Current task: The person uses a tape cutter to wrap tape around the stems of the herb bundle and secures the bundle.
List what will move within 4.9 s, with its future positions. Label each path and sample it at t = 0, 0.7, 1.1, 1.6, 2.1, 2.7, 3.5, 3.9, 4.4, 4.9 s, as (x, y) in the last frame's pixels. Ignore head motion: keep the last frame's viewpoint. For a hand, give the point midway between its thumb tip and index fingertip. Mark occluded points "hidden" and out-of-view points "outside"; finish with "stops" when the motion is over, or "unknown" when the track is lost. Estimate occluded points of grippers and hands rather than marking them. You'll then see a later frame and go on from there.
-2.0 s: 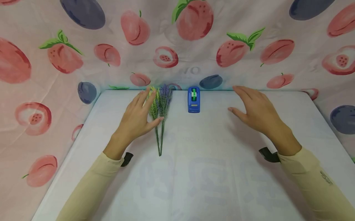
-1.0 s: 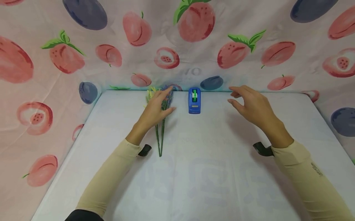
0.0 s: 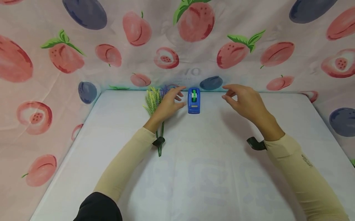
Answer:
left hand: (187, 95) (193, 95) stops
right hand: (224, 93) (222, 92) (220, 92) (216, 93) (211, 92) (200, 92) (192, 94) stops

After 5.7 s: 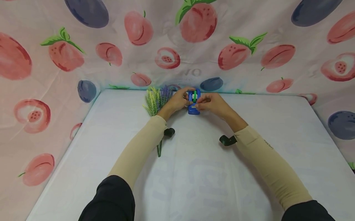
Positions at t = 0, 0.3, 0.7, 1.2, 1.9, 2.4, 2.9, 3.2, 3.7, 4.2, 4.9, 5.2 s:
right hand: (197, 104) (197, 105) (198, 104) (198, 105) (198, 109) (198, 110) (198, 114) (198, 117) (198, 120) (198, 124) (198, 131) (197, 134)

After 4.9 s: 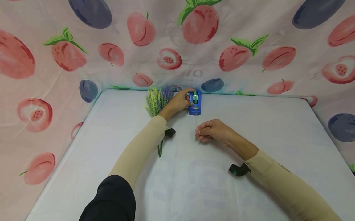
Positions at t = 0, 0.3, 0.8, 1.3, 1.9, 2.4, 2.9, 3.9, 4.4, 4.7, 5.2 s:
left hand: (196, 97) (196, 97) (196, 97) (196, 97) (192, 95) (179, 98) (168, 113) (169, 132) (166, 133) (164, 131) (159, 130)

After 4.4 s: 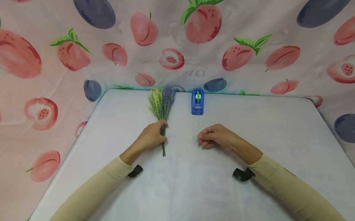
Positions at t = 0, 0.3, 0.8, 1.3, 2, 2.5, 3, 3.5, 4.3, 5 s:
yellow-green and purple herb bundle: (163, 115) (162, 115) (163, 114) (168, 114) (194, 107) (219, 117) (220, 123) (221, 123) (224, 123) (225, 127)
left hand: (169, 132) (166, 130) (162, 129) (169, 136) (185, 129) (195, 130) (195, 132) (194, 129) stops
right hand: (199, 138) (199, 138) (198, 138) (198, 137) (198, 138) (198, 140) (198, 139) (204, 132) (201, 127) (207, 130)

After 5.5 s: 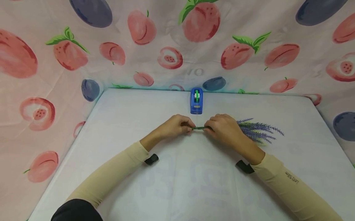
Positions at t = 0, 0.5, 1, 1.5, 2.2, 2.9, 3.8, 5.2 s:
yellow-green and purple herb bundle: (226, 129) (226, 126) (225, 123) (225, 122) (224, 122) (226, 121) (223, 116) (224, 113)
left hand: (193, 129) (193, 126) (193, 126) (194, 123) (193, 122) (193, 121) (191, 118) (189, 114)
right hand: (206, 129) (205, 128) (206, 125) (206, 122) (204, 121) (204, 117) (204, 118) (203, 115)

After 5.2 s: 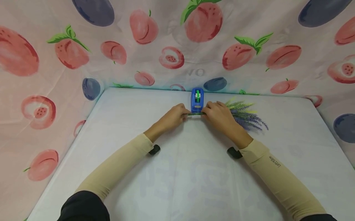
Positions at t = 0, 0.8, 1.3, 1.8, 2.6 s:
left hand: (189, 114) (191, 112) (195, 108) stops

